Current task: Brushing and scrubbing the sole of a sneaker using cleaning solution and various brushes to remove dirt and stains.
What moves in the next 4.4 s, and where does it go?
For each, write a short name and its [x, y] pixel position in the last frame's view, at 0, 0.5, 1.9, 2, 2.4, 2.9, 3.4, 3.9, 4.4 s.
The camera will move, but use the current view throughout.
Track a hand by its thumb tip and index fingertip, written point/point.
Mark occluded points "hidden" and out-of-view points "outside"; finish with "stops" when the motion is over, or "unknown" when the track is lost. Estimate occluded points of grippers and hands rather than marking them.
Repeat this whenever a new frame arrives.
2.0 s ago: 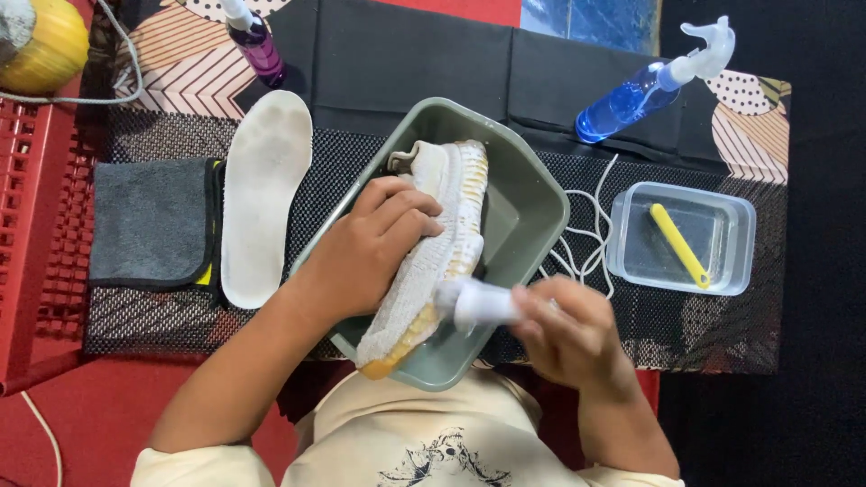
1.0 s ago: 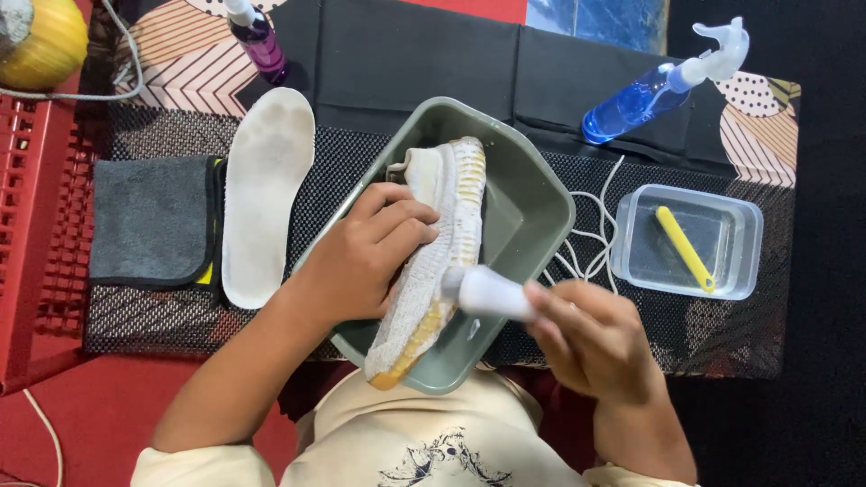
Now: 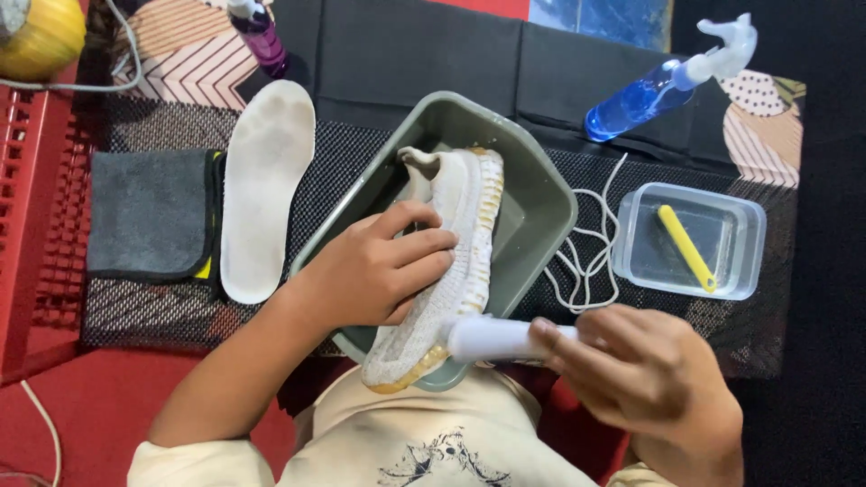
white knit sneaker with yellowish sole: [447, 268] [449, 268] [476, 235] [474, 234] [469, 235] [461, 234] [460, 232] [464, 234] [456, 233]
white scrub brush: [514, 340] [512, 338] [634, 233] [630, 231] [584, 209] [609, 218] [576, 202] [514, 182] [602, 205]
left hand: [427, 266]/[441, 260] [429, 269]/[439, 262] [458, 237]/[445, 274] [464, 237]/[449, 271] [488, 242]/[473, 250] [477, 240]/[469, 249] [483, 244]/[451, 269] [481, 253]/[483, 243] [481, 249]/[451, 271]
right hand: [559, 359]/[539, 322] [551, 360]/[536, 325] [652, 265]/[659, 231] [654, 267]/[661, 233] [637, 247]/[628, 213] [663, 257]/[647, 221] [630, 233]/[615, 202] [557, 205]/[549, 179] [658, 235]/[638, 207]

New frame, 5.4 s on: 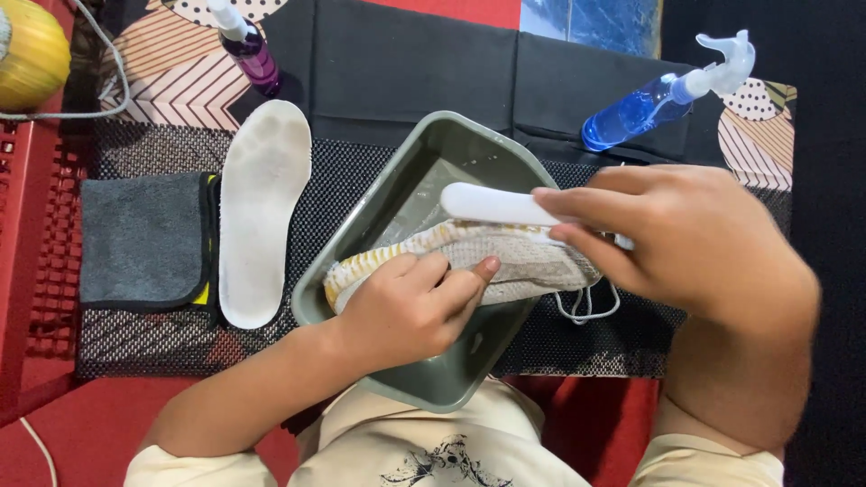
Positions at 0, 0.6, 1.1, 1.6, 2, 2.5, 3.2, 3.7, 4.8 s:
white scrub brush: [511, 207] [495, 210] [583, 226] [543, 211] [550, 209] [609, 218] [562, 207] [488, 200] [609, 229]
left hand: [484, 279]/[491, 259] [483, 279]/[490, 263] [483, 278]/[459, 295] [486, 269]/[480, 274] [490, 270]/[477, 281] [493, 264]/[462, 291] [492, 267]/[474, 282] [489, 267]/[487, 270] [494, 265]/[457, 294]
right hand: [561, 231]/[545, 202] [539, 235]/[531, 201] [648, 253]/[619, 223] [590, 237]/[574, 207] [596, 235]/[580, 205] [664, 246]/[641, 214] [620, 235]/[596, 201] [529, 223]/[518, 195] [665, 270]/[641, 227]

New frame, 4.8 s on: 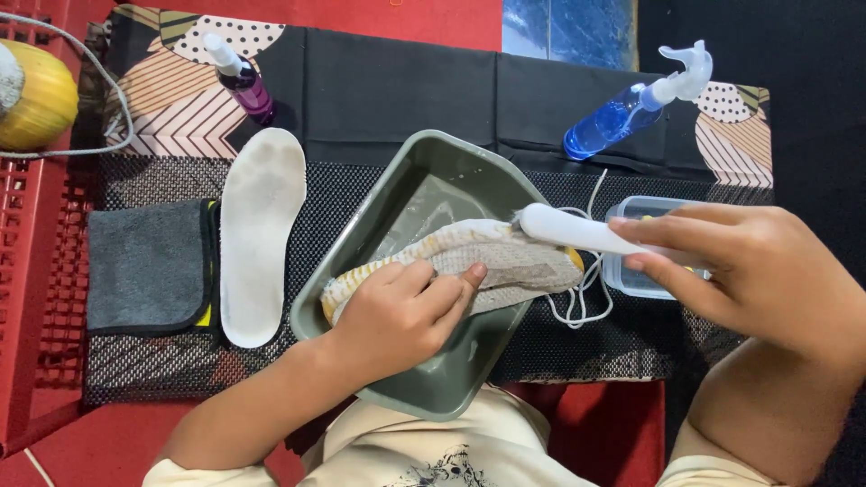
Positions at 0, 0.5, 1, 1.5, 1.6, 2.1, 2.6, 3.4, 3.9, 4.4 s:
white knit sneaker with yellowish sole: [452, 266] [453, 267] [456, 267] [454, 265] [456, 265] [459, 265] [460, 269] [458, 265] [466, 265] [471, 265]
white scrub brush: [585, 233] [533, 218] [515, 214] [552, 197] [507, 200] [552, 224] [516, 216] [526, 211] [577, 226] [628, 244]
left hand: [478, 272]/[444, 301] [473, 273]/[454, 291] [476, 275]/[460, 285] [475, 274]/[457, 291] [476, 274]/[463, 282] [477, 274]/[454, 291] [473, 272]/[469, 277] [472, 275]/[479, 269] [461, 270]/[484, 262] [468, 266]/[476, 269]
right hand: [639, 268]/[614, 229] [580, 242]/[561, 212] [561, 240]/[547, 208] [601, 227]/[588, 194] [554, 224]/[541, 192] [603, 251]/[585, 218] [564, 242]/[544, 209] [574, 238]/[555, 208] [620, 257]/[606, 220] [654, 275]/[656, 242]

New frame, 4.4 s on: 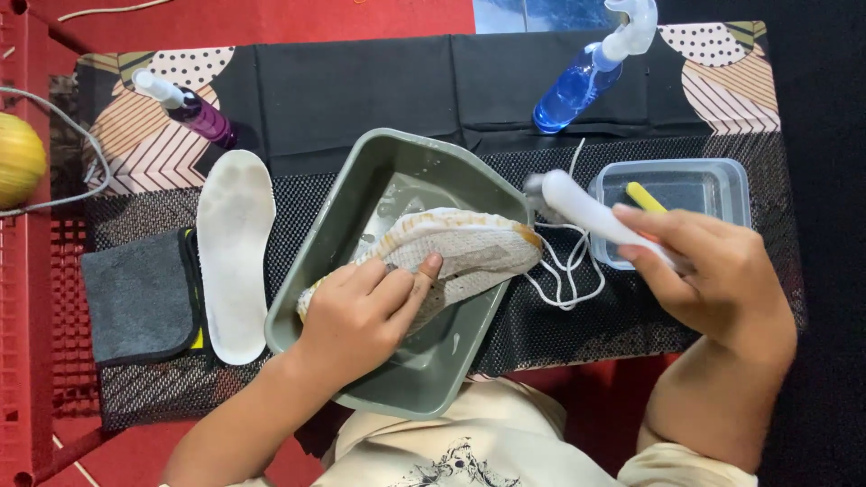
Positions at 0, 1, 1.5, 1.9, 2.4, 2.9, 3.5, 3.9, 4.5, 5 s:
white knit sneaker with yellowish sole: [422, 262] [419, 263] [421, 263] [424, 261] [422, 262] [423, 261] [422, 262] [415, 265] [400, 276] [396, 275]
white scrub brush: [595, 218] [552, 222] [562, 230] [588, 252] [541, 220] [561, 230] [566, 232] [443, 202] [416, 220] [441, 222]
left hand: [420, 264]/[428, 266] [415, 266]/[427, 267] [425, 265]/[417, 279] [423, 264]/[423, 273] [426, 264]/[414, 283] [420, 264]/[428, 270] [414, 267]/[434, 261] [421, 269]/[432, 259] [421, 274]/[417, 279] [421, 273]/[406, 294]
right hand: [627, 247]/[623, 212] [590, 256]/[583, 221] [590, 260]/[588, 226] [615, 288]/[612, 249] [579, 250]/[572, 214] [595, 260]/[591, 227] [613, 257]/[601, 230] [488, 219]/[477, 196] [459, 237]/[451, 209] [491, 235]/[480, 211]

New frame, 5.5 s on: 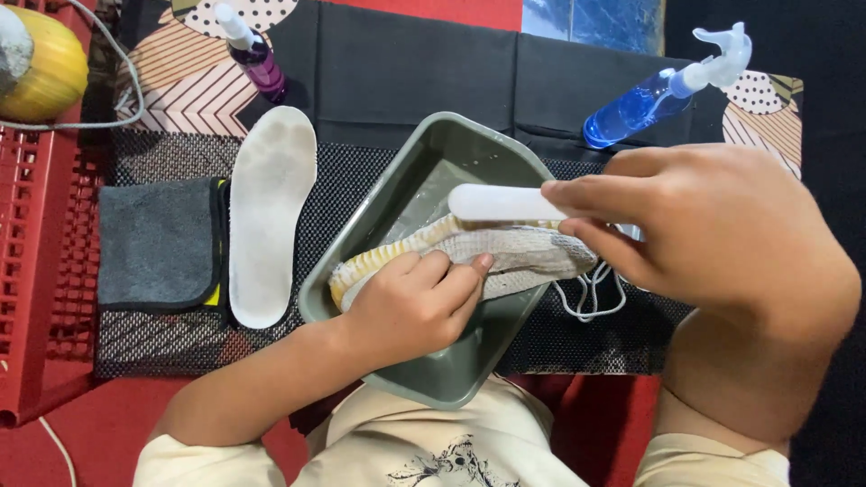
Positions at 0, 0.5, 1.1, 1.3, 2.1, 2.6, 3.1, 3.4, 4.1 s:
white knit sneaker with yellowish sole: [460, 261] [464, 257] [473, 252] [476, 256] [484, 254] [487, 252] [506, 215] [503, 242] [486, 250]
white scrub brush: [514, 204] [478, 190] [566, 188] [537, 200] [652, 194] [650, 194] [657, 189] [678, 216] [621, 245]
left hand: [484, 264]/[469, 277] [479, 269]/[487, 265] [486, 261]/[478, 272] [489, 263]/[474, 277] [470, 261]/[489, 256] [452, 244]/[470, 224] [503, 237]/[499, 243] [517, 266]/[504, 289] [499, 274]/[495, 277]
right hand: [572, 222]/[557, 197] [531, 197]/[523, 190] [626, 214]/[607, 182] [587, 221]/[567, 195] [660, 228]/[673, 191] [643, 226]/[665, 193] [653, 226]/[669, 192] [674, 248]/[700, 218] [624, 272]/[638, 250]

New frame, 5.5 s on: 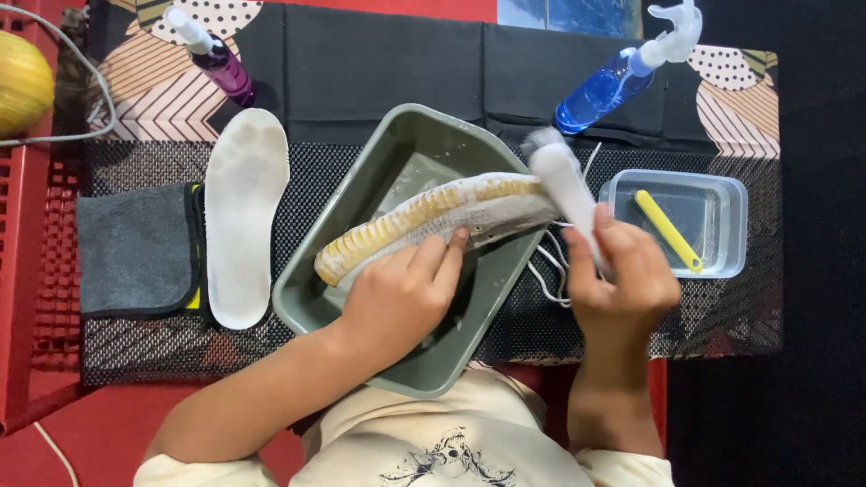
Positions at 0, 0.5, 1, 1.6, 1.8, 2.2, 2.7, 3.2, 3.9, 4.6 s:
white knit sneaker with yellowish sole: [436, 223] [441, 225] [438, 230] [437, 231] [436, 231] [433, 234] [428, 236] [423, 235] [409, 248] [398, 257]
white scrub brush: [574, 198] [591, 206] [600, 212] [598, 219] [598, 218] [587, 211] [586, 226] [556, 199] [499, 210] [394, 226]
left hand: [439, 249]/[455, 239] [445, 251]/[452, 241] [440, 260]/[448, 248] [435, 260]/[445, 247] [437, 260]/[444, 250] [436, 263]/[442, 256] [435, 263]/[443, 253] [436, 256]/[438, 258] [398, 290]/[409, 263] [384, 319]/[405, 281]
right hand: [564, 225]/[593, 214] [588, 229]/[608, 217] [598, 235]/[620, 215] [603, 244]/[614, 221] [601, 244]/[609, 221] [592, 236]/[603, 217] [582, 251]/[601, 232] [553, 227]/[576, 205] [510, 236]/[526, 213] [430, 216]/[426, 204]

